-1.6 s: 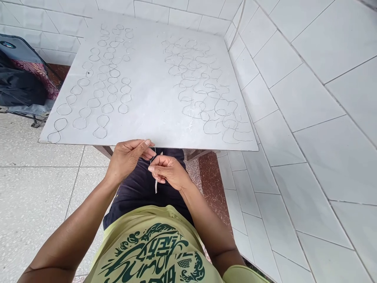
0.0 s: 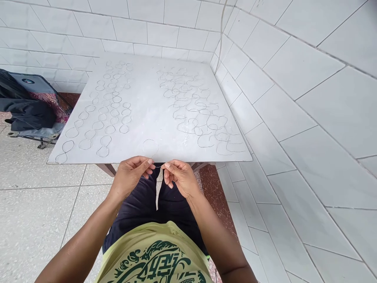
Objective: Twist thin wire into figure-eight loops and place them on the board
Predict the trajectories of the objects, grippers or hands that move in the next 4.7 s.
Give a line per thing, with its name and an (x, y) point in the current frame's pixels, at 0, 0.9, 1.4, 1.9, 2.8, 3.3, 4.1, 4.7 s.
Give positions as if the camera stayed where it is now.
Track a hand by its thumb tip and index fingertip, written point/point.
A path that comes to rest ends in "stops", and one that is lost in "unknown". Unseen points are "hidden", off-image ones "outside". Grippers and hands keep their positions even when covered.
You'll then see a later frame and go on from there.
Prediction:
thin wire loop: (154, 160) (163, 106) (167, 99) (166, 99) hidden hidden hidden hidden
thin wire loop: (126, 108) (126, 108) (126, 108) (126, 108) (126, 108) (123, 101) (157, 142) (163, 152)
left hand: (154, 160)/(155, 165) (159, 105)/(156, 105) (161, 102)/(158, 99) (151, 96)/(147, 95) (125, 108)/(125, 105) (123, 102)/(124, 98) (157, 134)/(158, 135) (163, 157)/(164, 158)
right hand: (166, 164)/(163, 168) (179, 150)/(174, 153) (178, 150)/(173, 154) (178, 151)/(174, 155) (176, 153)/(173, 156) (176, 153)/(173, 156) (165, 148)/(160, 156) (161, 160)/(161, 172)

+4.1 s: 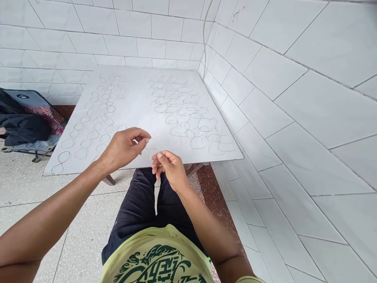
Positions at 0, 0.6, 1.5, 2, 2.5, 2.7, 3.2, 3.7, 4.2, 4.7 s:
thin wire loop: (150, 147) (156, 156) (152, 162) (148, 162) (149, 169) (148, 168) (145, 169) (145, 172) (144, 176) (146, 176)
left hand: (149, 140)/(150, 140) (157, 162)/(158, 163) (153, 166)/(153, 167) (152, 166)/(151, 167) (148, 174)/(151, 173) (145, 175)/(148, 173) (145, 173)/(146, 173) (143, 168)/(144, 170) (145, 165)/(145, 165) (145, 164)/(147, 164)
right hand: (158, 153)/(154, 160) (154, 165)/(156, 176) (159, 162)/(159, 170) (161, 156)/(158, 165) (159, 163)/(157, 169) (158, 162)/(157, 168) (160, 158)/(159, 167) (155, 165)/(153, 171) (154, 169)/(152, 177) (146, 179)/(147, 184)

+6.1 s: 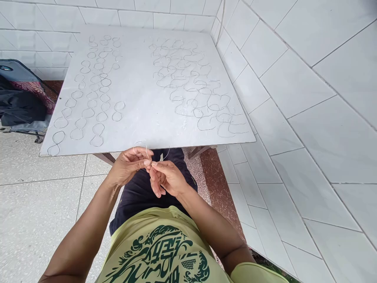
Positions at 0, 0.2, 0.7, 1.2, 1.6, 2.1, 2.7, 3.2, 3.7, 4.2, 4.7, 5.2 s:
thin wire loop: (149, 156) (150, 156) (148, 155) (152, 147) (152, 152) (148, 151) (149, 132) (165, 81) (167, 95) (163, 89) (163, 93) hidden
left hand: (150, 162)/(150, 155) (137, 149)/(143, 147) (136, 142)/(136, 148) (132, 130)/(140, 135) (148, 145)/(149, 148) (149, 146)/(147, 150) (150, 130)/(149, 133) (160, 82)/(159, 84) (165, 95)/(162, 97) (162, 89)/(159, 88) (136, 94)/(134, 98) (115, 110)/(114, 105)
right hand: (153, 163)/(154, 180) (153, 160)/(153, 178) (154, 161)/(156, 178) (155, 152)/(152, 167) (151, 153)/(147, 167) (154, 152)/(149, 165) (168, 138)/(163, 146) (173, 132)/(169, 139) (171, 98)/(170, 105) (166, 89)/(167, 90) (171, 95)/(169, 94) (156, 128)/(152, 131)

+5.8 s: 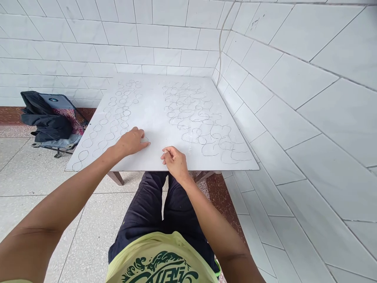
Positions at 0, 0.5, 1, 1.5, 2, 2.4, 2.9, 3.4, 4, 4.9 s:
thin wire loop: (144, 141) (147, 141) (154, 152) (156, 156) (151, 159) (149, 163) (149, 161) (152, 167) (149, 165) (148, 167)
left hand: (146, 140)/(142, 138) (139, 144)/(140, 146) (154, 152)/(151, 153) (160, 164)/(160, 169) (155, 168)/(157, 173) (152, 171)/(155, 175) (149, 168)/(151, 174) (153, 175)/(155, 179) (150, 172)/(152, 177) (149, 179)/(152, 177)
right hand: (166, 151)/(162, 153) (165, 150)/(163, 144) (158, 157)/(156, 157) (163, 157)/(160, 160) (164, 154)/(161, 164) (164, 155)/(163, 166) (167, 157)/(161, 169) (166, 161)/(164, 172) (160, 165)/(159, 174) (154, 172)/(155, 181)

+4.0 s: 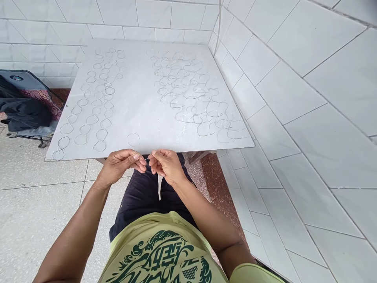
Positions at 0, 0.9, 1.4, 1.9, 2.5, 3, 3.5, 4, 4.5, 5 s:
thin wire loop: (138, 149) (136, 152) (140, 157) (141, 154) (142, 152) (149, 147) (155, 124) (165, 112) stops
left hand: (140, 156)/(143, 162) (139, 165)/(142, 162) (138, 160)/(142, 155) (128, 143)/(128, 150) (130, 139)/(133, 145) (147, 149)/(149, 152) (152, 119)/(149, 123) (163, 107)/(159, 105) (126, 99)/(121, 100) (112, 64)/(109, 66)
right hand: (151, 149)/(150, 158) (144, 156)/(146, 166) (146, 153)/(147, 162) (153, 153)/(154, 161) (154, 152)/(153, 161) (156, 147)/(154, 155) (167, 140)/(161, 146) (169, 141)/(163, 147) (173, 141)/(167, 143) (169, 138)/(164, 141)

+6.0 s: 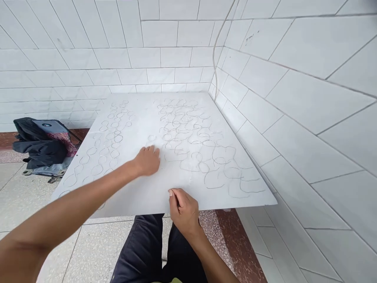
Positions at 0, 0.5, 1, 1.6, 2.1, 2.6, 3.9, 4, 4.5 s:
thin wire loop: (158, 152) (150, 202) (151, 229) (148, 238) (147, 257) (151, 256) (144, 269) (146, 263) (145, 267)
left hand: (159, 159)/(159, 151) (147, 219)/(156, 202) (140, 226)/(155, 218) (146, 223)/(154, 217) (146, 209)/(145, 208) (152, 217)/(151, 215) (160, 236)/(160, 235) (157, 235)/(161, 229) (159, 242)/(163, 239)
right hand: (173, 194)/(168, 196) (176, 194)/(171, 196) (177, 198)/(173, 197) (165, 215)/(160, 206) (170, 210)/(166, 210) (161, 216)/(159, 220) (157, 226)/(154, 231) (161, 224)/(156, 230) (166, 219)/(161, 225)

